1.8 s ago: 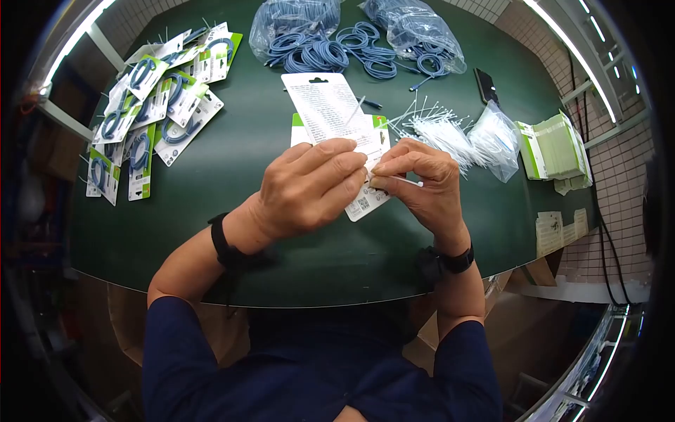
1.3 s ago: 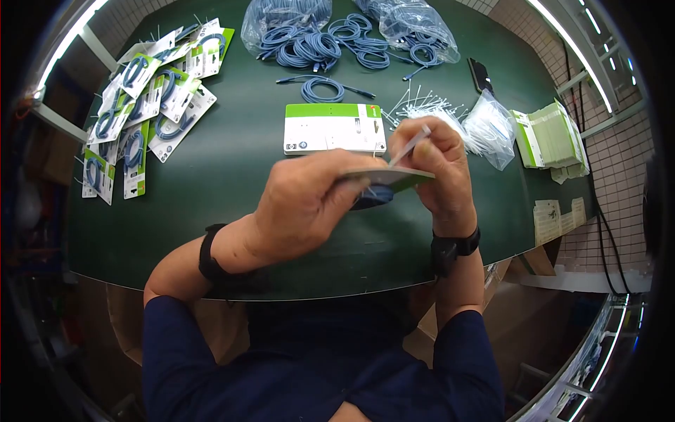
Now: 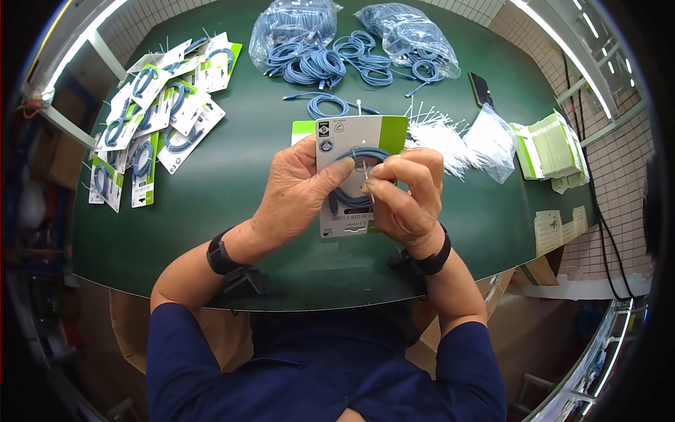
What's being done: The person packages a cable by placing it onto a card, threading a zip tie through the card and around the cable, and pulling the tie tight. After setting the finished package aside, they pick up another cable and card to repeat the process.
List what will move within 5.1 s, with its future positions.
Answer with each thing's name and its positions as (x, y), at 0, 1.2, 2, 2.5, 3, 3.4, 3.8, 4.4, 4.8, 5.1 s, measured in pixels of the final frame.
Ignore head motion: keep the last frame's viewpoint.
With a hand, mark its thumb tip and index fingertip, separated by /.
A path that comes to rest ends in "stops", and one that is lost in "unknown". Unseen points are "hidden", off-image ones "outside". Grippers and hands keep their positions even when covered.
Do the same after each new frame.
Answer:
green and white packaging card: (356, 176) (354, 174) (356, 194) (358, 188) (358, 188) (359, 188) (355, 191) (357, 188) (368, 200) (373, 207)
coiled blue cable: (356, 177) (356, 174) (361, 195) (357, 192) (358, 192) (359, 192) (358, 195) (360, 191) (371, 205) (375, 212)
white zip tie: (368, 181) (368, 195) (375, 171) (369, 180) (369, 182) (372, 180) (367, 183) (369, 174) (377, 190) (382, 198)
left hand: (348, 162)/(358, 145) (341, 155)/(351, 140) (356, 174)/(365, 156) (354, 173)/(363, 155) unknown
right hand: (371, 178)/(374, 183) (362, 194)/(368, 195) (379, 166)/(375, 154) (374, 180)/(373, 177) (375, 175)/(379, 172) (375, 167)/(378, 163) (375, 174)/(372, 168) (403, 149)/(401, 140) (383, 166)/(373, 164) (388, 173)/(381, 171)

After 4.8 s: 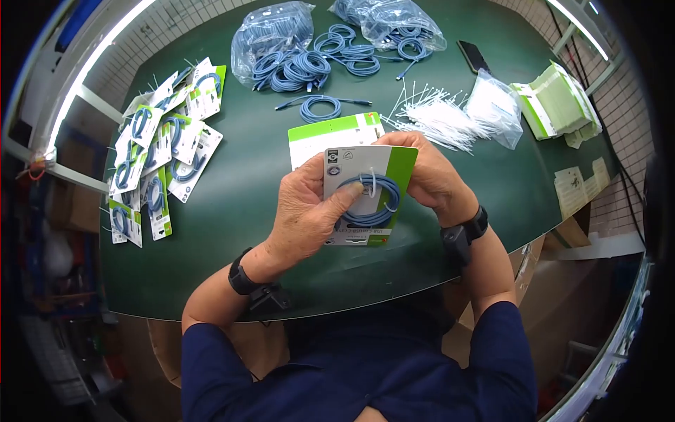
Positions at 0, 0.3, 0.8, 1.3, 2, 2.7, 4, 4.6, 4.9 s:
green and white packaging card: (365, 196) (375, 202) (372, 208) (331, 202) (349, 153) (368, 151) (284, 188) (225, 246) (125, 133)
coiled blue cable: (368, 200) (375, 206) (370, 210) (343, 199) (358, 140) (356, 143) (368, 150) (341, 146) (143, 109)
white zip tie: (373, 184) (381, 191) (374, 186) (367, 157) (355, 112) (352, 117) hidden hidden hidden
left hand: (360, 188)/(362, 156) (366, 195)/(369, 164) (371, 197)/(369, 169) (344, 165)/(339, 149) (359, 179)/(358, 149) (366, 178)/(362, 162) (350, 171)/(336, 143) (322, 193)/(310, 160) (154, 141)/(147, 134)
right hand: (374, 158)/(365, 158) (381, 164)/(376, 163) (369, 150)/(377, 152) (385, 129)/(385, 120) (382, 130)/(367, 127) (376, 136)/(363, 138) (386, 127)/(385, 120) (390, 130)/(378, 125) (386, 129)/(374, 123)

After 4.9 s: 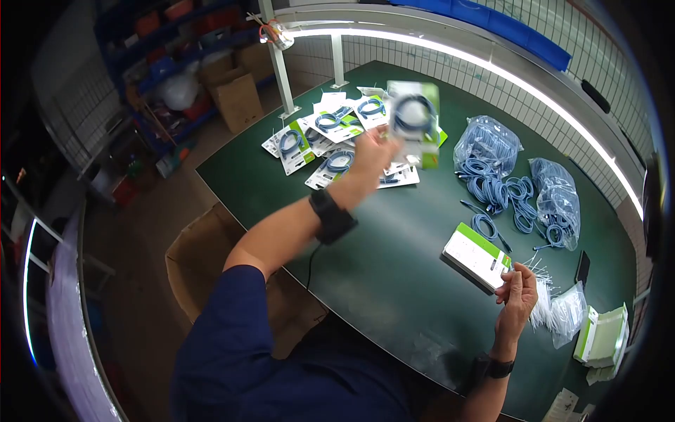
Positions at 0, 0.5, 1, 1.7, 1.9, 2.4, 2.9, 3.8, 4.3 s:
green and white packaging card: (412, 124) (306, 94) (288, 120) stops
coiled blue cable: (484, 226) (484, 226) (484, 226) (488, 228) (485, 225) (520, 261) (504, 275) (502, 272) (511, 269)
left hand: (402, 142)/(395, 131) (376, 148)/(366, 139) (417, 184)/(419, 180) (486, 225)/(490, 215) (482, 218)/(482, 208) (508, 249)/(512, 241) (490, 283)/(493, 276) (494, 275)/(495, 263) (489, 282)/(498, 287)
right hand: (521, 273)/(516, 265) (500, 275)/(497, 270) (499, 271)/(495, 269) (503, 273)/(500, 270) (504, 274)/(501, 270) (515, 276)/(502, 272) (514, 279)/(498, 284) (510, 280)/(493, 281) (526, 275)/(512, 265)

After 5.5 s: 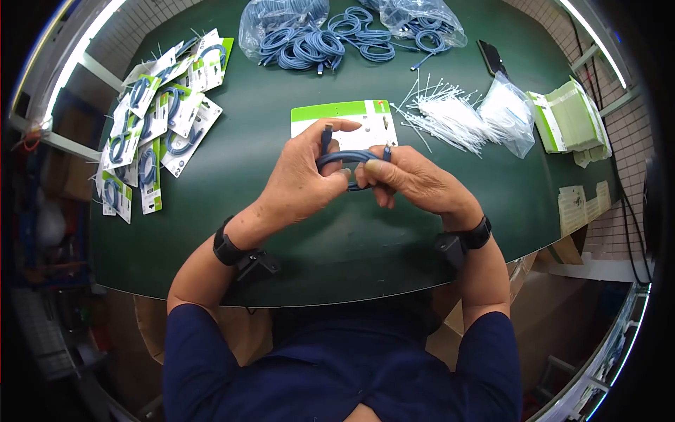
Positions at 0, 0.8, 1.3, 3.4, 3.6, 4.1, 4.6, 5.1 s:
coiled blue cable: (349, 169) (361, 149) (354, 136) hidden hidden hidden (371, 121) (414, 94)
left hand: (349, 156)/(356, 128) (338, 139)/(319, 84) (384, 193)/(377, 141) (271, 304)/(276, 295) (283, 275)/(289, 267) (301, 266)/(306, 253) (332, 174)/(337, 154) (337, 160)/(343, 98)
right hand: (364, 163)/(364, 183) (375, 151)/(382, 172) (391, 148)/(384, 147) (311, 233)/(307, 220) (290, 263)/(279, 250) (334, 226)/(315, 204) (389, 161)/(389, 149) (415, 124)/(417, 108)

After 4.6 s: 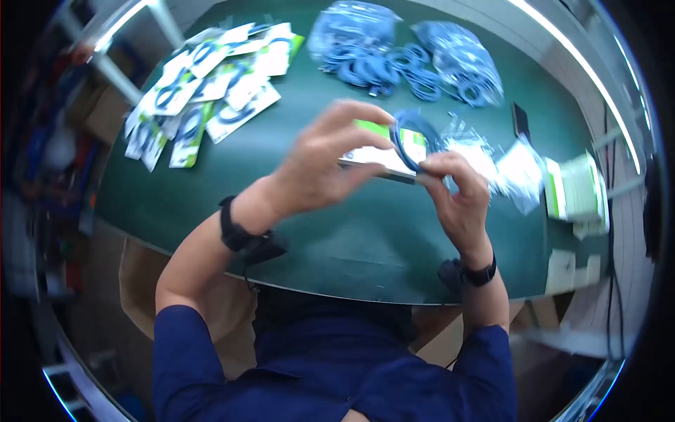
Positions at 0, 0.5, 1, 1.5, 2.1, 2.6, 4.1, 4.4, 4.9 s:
coiled blue cable: (416, 141) (449, 133) (454, 131) (394, 157) (399, 154) (394, 163) (382, 166) (381, 164) (359, 136)
green and white packaging card: (386, 150) (393, 148) (397, 119) (380, 183) (368, 187) (374, 178) (371, 178) (373, 175) (357, 146)
left hand: (379, 171)/(390, 155) (369, 171)/(389, 121) (370, 127)/(381, 115) (365, 194)/(367, 188) (362, 192)/(370, 199) (364, 191)/(376, 186) (378, 162)/(379, 168) (374, 167)/(374, 166) (354, 140)/(350, 137)
right hand: (420, 176)/(424, 166) (444, 157)/(449, 144) (450, 156)/(457, 145) (394, 182)/(396, 173) (395, 181)/(401, 174) (397, 197)/(397, 185) (378, 199)/(378, 183) (375, 198)/(377, 182) (435, 158)/(439, 150)

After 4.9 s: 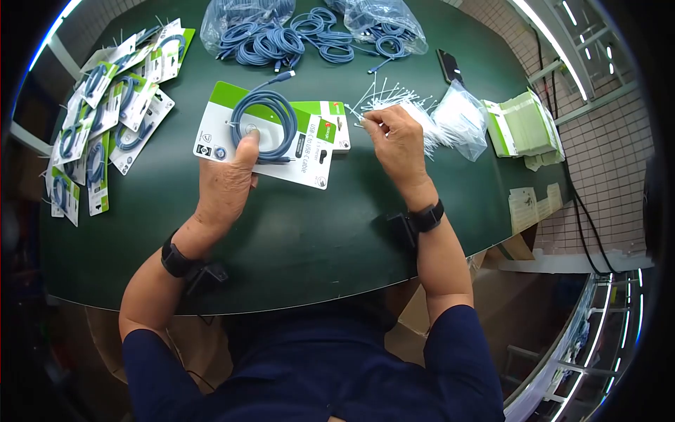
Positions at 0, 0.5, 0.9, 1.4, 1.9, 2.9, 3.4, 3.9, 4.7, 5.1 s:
coiled blue cable: (264, 126) (262, 128) (262, 129) (295, 175) (353, 242) (397, 282) (397, 279) (401, 276) (288, 103) (321, 109)
green and white packaging card: (266, 137) (265, 135) (267, 134) (286, 162) (325, 226) (337, 267) (332, 269) (338, 262) (289, 106) (322, 109)
white zip tie: hidden hidden (375, 130) (399, 107) (379, 148) (371, 209) (351, 220) (351, 222) (286, 166) (314, 158)
left hand: (258, 132)/(255, 129) (257, 135)/(249, 127) (259, 139)/(247, 127) (280, 179)/(278, 161) (309, 223)/(320, 207) (320, 261)/(332, 248) (318, 258)/(330, 245) (324, 245)/(339, 239) (282, 116)/(272, 111) (311, 120)/(298, 105)
right hand: (362, 125)/(365, 116) (363, 128)/(369, 126) (377, 133)/(381, 129) (390, 114)/(390, 109) (368, 145)/(369, 136) (347, 224)/(349, 207) (335, 227)/(336, 218) (338, 236)/(336, 227) (322, 175)/(317, 175) (326, 166)/(324, 161)

